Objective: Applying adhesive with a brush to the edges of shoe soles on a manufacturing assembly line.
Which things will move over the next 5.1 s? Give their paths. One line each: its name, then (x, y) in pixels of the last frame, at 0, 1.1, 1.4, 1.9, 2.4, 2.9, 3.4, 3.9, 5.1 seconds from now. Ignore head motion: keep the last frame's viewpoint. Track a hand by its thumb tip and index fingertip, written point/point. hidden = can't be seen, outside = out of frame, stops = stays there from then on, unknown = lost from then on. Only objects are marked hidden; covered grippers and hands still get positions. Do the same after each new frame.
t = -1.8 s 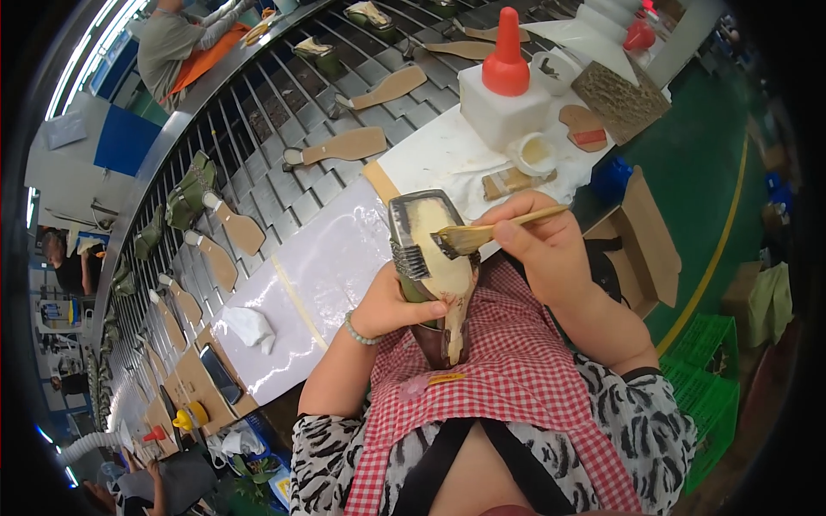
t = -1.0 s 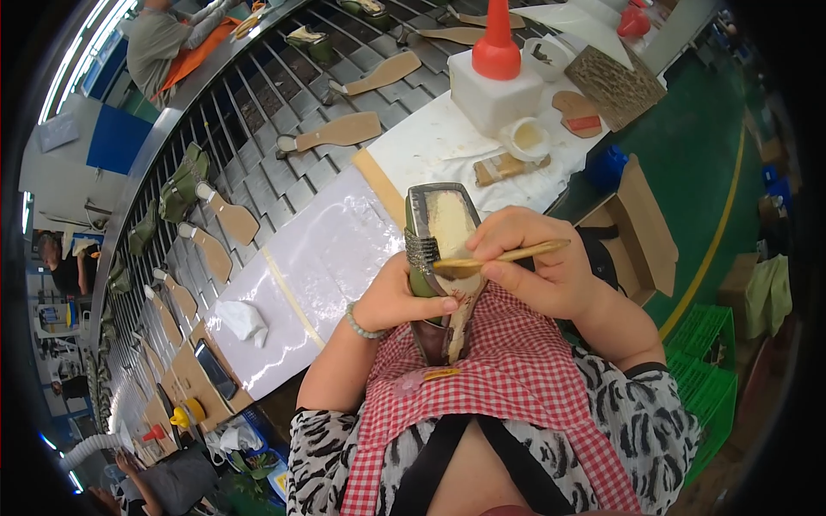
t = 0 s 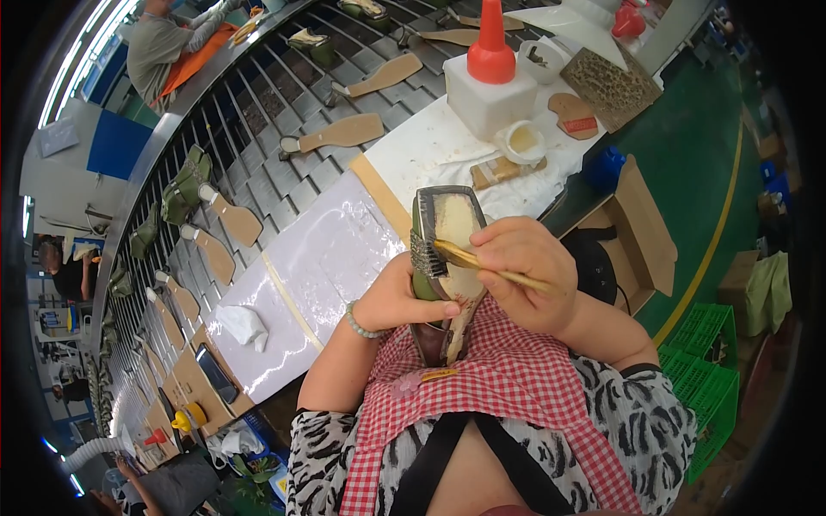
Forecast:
wooden glue brush: (490, 267) (492, 269) (520, 224) (460, 200) (438, 166) (432, 161) (403, 160) (397, 173) (524, 142)
green shoe on a last: (448, 271) (431, 272) (391, 246) (246, 192) (231, 87) (257, 75) stops
green shoe on a last: (190, 193) (190, 193) (190, 193) (190, 193) (190, 193) (190, 193) (190, 193) (172, 191) (319, 248)
left hand: (458, 310)/(464, 265) (447, 319)/(454, 266) (385, 257)/(380, 217) (199, 182)/(216, 162) (227, 82)/(217, 80) (248, 104)/(237, 97) (197, 207)/(182, 195) (157, 206)/(145, 200) (375, 255)/(333, 212)
right hand: (484, 270)/(489, 256) (484, 282)/(478, 270) (508, 240)/(502, 228) (457, 209)/(450, 203) (438, 172)/(433, 165) (431, 165)/(428, 159) (396, 169)/(394, 165) (390, 182)/(388, 176) (526, 145)/(530, 138)

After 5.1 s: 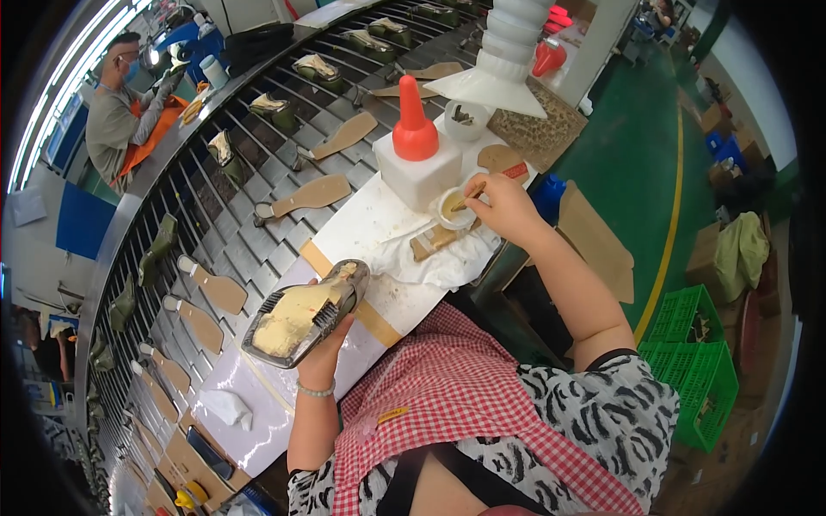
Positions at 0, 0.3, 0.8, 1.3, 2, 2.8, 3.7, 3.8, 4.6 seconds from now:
wooden glue brush: (467, 200) (479, 198) (484, 199) (444, 303) (419, 363) (430, 313) (404, 354) stops
green shoe on a last: (305, 316) (316, 322) (330, 334) (389, 344) (361, 343) (323, 341) (370, 360) (371, 360) (376, 362)
left hand: (354, 317)/(313, 284) (363, 320)/(325, 287) (363, 326)/(325, 293) (383, 341)/(356, 321) unknown
right hand: (470, 203)/(472, 195) (478, 199)/(479, 195) (490, 188)/(488, 197) (450, 300)/(440, 291) (414, 371)/(411, 365) (433, 316)/(421, 304) (400, 368)/(392, 357) (398, 365)/(391, 354) (398, 375)/(393, 363)

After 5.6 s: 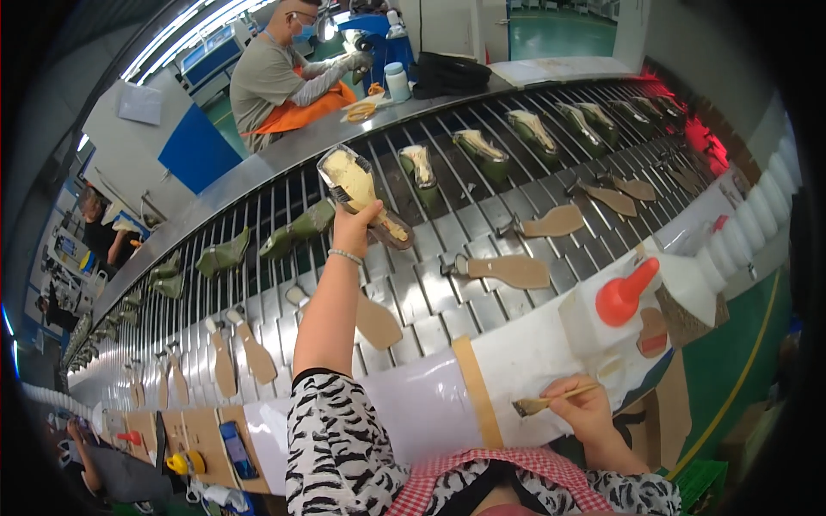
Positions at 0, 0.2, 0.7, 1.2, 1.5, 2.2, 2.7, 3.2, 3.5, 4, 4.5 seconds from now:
wooden glue brush: (552, 399) (537, 381) (524, 370) (524, 392) (558, 412) (619, 386) (604, 362) (596, 361) (615, 359) (625, 361) (509, 488)
green shoe on a last: (363, 196) (370, 176) (382, 185) stops
green shoe on a last: (297, 228) (297, 228) (301, 227) (310, 327) (391, 393) (461, 433) (439, 449) (444, 451) (445, 463) (452, 479) (466, 482)
left hand: (379, 205)/(363, 189) (380, 189)/(361, 175) (300, 236)/(296, 219) (340, 309)/(336, 287) (431, 387)/(407, 356) (482, 433)/(479, 411) (461, 440)/(452, 403) (464, 442)/(452, 407) (468, 452)/(451, 415) (479, 468)/(441, 421) (464, 460)/(452, 436)
right hand: (554, 403)/(553, 393) (537, 385)/(536, 376) (528, 371)/(529, 368) (527, 395)/(529, 384) (561, 416)/(562, 404) (626, 389)/(629, 380) (604, 366)/(608, 358) (597, 365)/(600, 358) (621, 359)/(617, 353) (634, 363)/(625, 363) (503, 493)/(501, 484)

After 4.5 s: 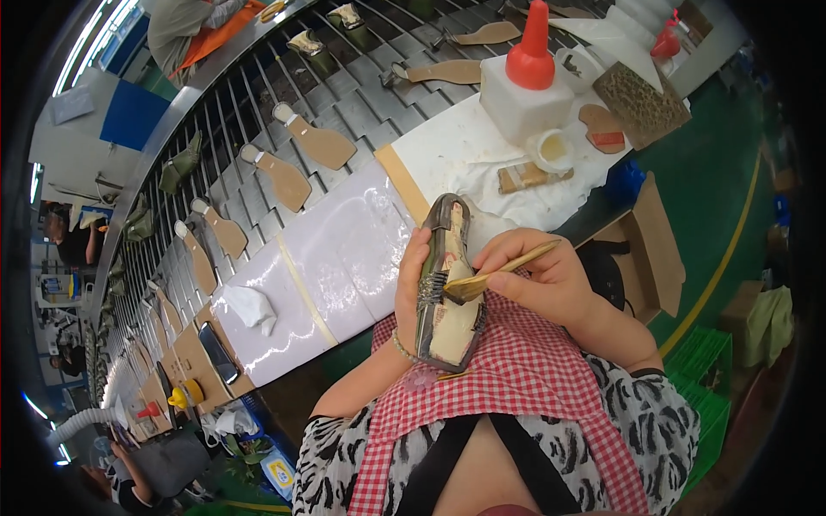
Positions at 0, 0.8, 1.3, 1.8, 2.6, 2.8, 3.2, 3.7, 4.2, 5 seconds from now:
wooden glue brush: (501, 271) (486, 311) (498, 213) (475, 288) (493, 274) (473, 295) (481, 310) (500, 280) (568, 160) (573, 159)
green shoe on a last: (449, 284) (440, 289) (409, 264) (429, 280) (438, 288) (434, 290) (437, 293) (441, 296) (414, 294) (404, 294)
left hand: (448, 274)/(423, 238) (451, 285)/(417, 248) (400, 283)/(421, 238) (434, 315)/(446, 266) (439, 325)/(453, 271) (437, 327)/(450, 275) (441, 329)/(453, 286) (439, 338)/(456, 280) (411, 332)/(426, 278) (401, 328)/(414, 274)
right hand: (494, 279)/(489, 267) (480, 319)/(476, 308) (515, 205)/(497, 200) (462, 293)/(463, 282) (476, 290)/(480, 273) (461, 298)/(467, 287) (465, 312)/(470, 304) (482, 295)/(485, 282) (565, 164)/(570, 155) (576, 157)/(573, 155)

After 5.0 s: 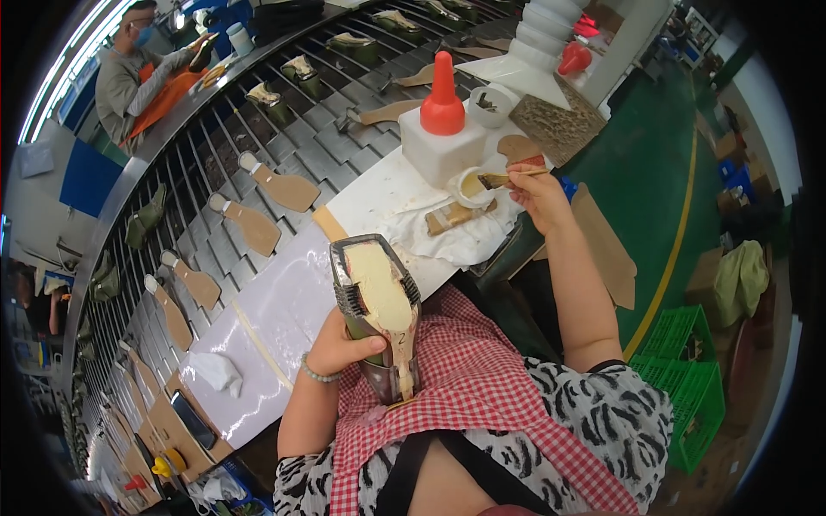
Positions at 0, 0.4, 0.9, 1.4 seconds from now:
wooden glue brush: (510, 177) (511, 195) (439, 279) (438, 298)
green shoe on a last: (379, 313) (390, 312) (393, 319) (393, 324)
left hand: (382, 342)/(385, 297) (393, 342)/(397, 300) (401, 351)/(404, 306) (401, 357)/(406, 313)
right hand: (512, 174)/(509, 173) (522, 187)/(513, 186) (428, 293)/(425, 280) (430, 306)/(429, 294)

